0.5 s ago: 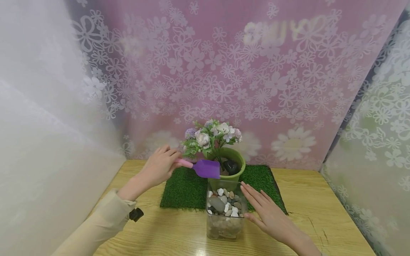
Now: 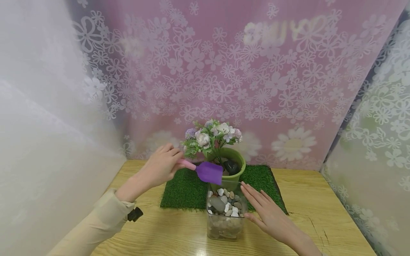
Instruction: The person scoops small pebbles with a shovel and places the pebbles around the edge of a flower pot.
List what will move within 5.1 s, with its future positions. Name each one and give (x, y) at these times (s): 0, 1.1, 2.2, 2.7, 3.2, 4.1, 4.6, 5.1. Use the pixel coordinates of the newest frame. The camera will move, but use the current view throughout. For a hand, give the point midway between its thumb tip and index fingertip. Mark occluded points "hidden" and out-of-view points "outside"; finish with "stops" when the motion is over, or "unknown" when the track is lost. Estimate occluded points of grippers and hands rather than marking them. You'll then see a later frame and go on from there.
purple shovel with pink handle: (205, 171) (219, 187) (218, 198) (217, 196) (221, 198) stops
large flat gray pebble: (217, 204) (217, 209) (218, 211) (226, 212) (234, 212) (237, 208) stops
left hand: (190, 160) (216, 165) (215, 179) (211, 179) (210, 182) (206, 187) stops

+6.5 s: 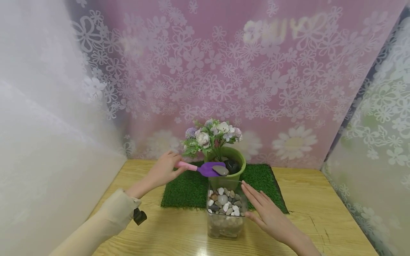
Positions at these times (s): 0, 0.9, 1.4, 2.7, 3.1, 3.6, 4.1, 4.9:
purple shovel with pink handle: (206, 169) (205, 161) (205, 161) (199, 167) (201, 172) (207, 182) (214, 191) (219, 194)
left hand: (190, 165) (194, 155) (194, 153) (182, 162) (184, 164) (190, 171) (205, 174) (216, 175)

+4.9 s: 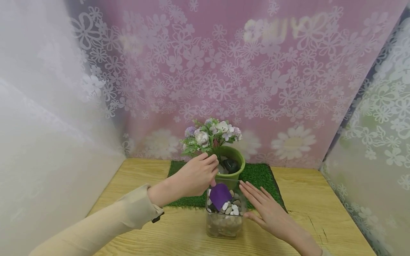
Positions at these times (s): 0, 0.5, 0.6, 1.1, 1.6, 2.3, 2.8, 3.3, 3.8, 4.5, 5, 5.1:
left hand: (215, 175) (210, 177) (209, 177) (207, 180) (208, 179) (207, 185) (205, 185) (203, 184) (204, 183) (207, 182) (203, 182) (203, 182)

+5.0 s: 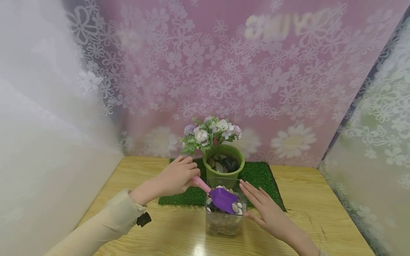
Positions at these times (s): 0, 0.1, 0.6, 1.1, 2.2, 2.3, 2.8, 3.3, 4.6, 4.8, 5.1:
purple shovel with pink handle: (218, 197) (218, 197) (222, 200) (218, 196) (219, 158) (221, 157) (225, 156) (226, 152) (212, 177) (214, 185) (219, 198)
small beige pebble: (236, 209) (236, 208) (240, 209) (236, 202) (233, 158) (235, 158) (235, 158) hidden hidden hidden hidden
left hand: (203, 181) (203, 181) (205, 187) (198, 186) (203, 156) (206, 155) (213, 150) (216, 147) (194, 166) (197, 171) (206, 180)

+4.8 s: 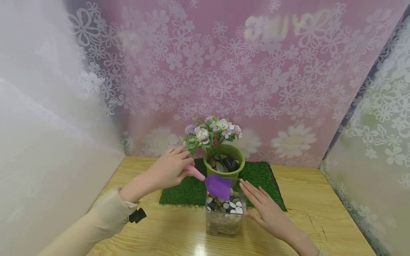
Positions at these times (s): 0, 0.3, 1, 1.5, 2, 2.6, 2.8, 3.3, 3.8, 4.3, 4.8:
purple shovel with pink handle: (213, 184) (219, 197) (221, 196) (220, 198) (222, 199) (222, 199) (222, 199) (222, 199) (220, 196) (212, 189) (205, 175)
bunch of small white pebbles: (238, 208) (238, 208) (238, 208) (238, 208) (239, 208) (239, 208) (239, 208) (240, 206) (239, 200) (230, 190) (222, 174)
left hand: (197, 170) (206, 179) (209, 179) (206, 182) (208, 184) (208, 186) (208, 185) (206, 188) (202, 187) (194, 183) (188, 172)

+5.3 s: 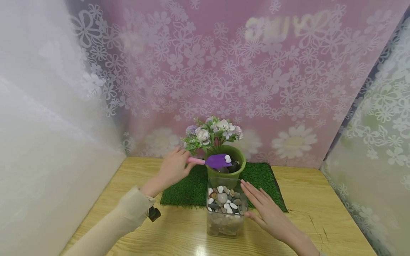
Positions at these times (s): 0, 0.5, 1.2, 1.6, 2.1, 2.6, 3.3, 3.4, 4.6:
purple shovel with pink handle: (213, 161) (223, 158) (226, 150) (222, 152) (215, 163) (214, 185) (217, 187) (217, 187) (221, 193)
left hand: (198, 161) (210, 156) (216, 151) (206, 152) (197, 160) (199, 174) (209, 180) (209, 182) (214, 190)

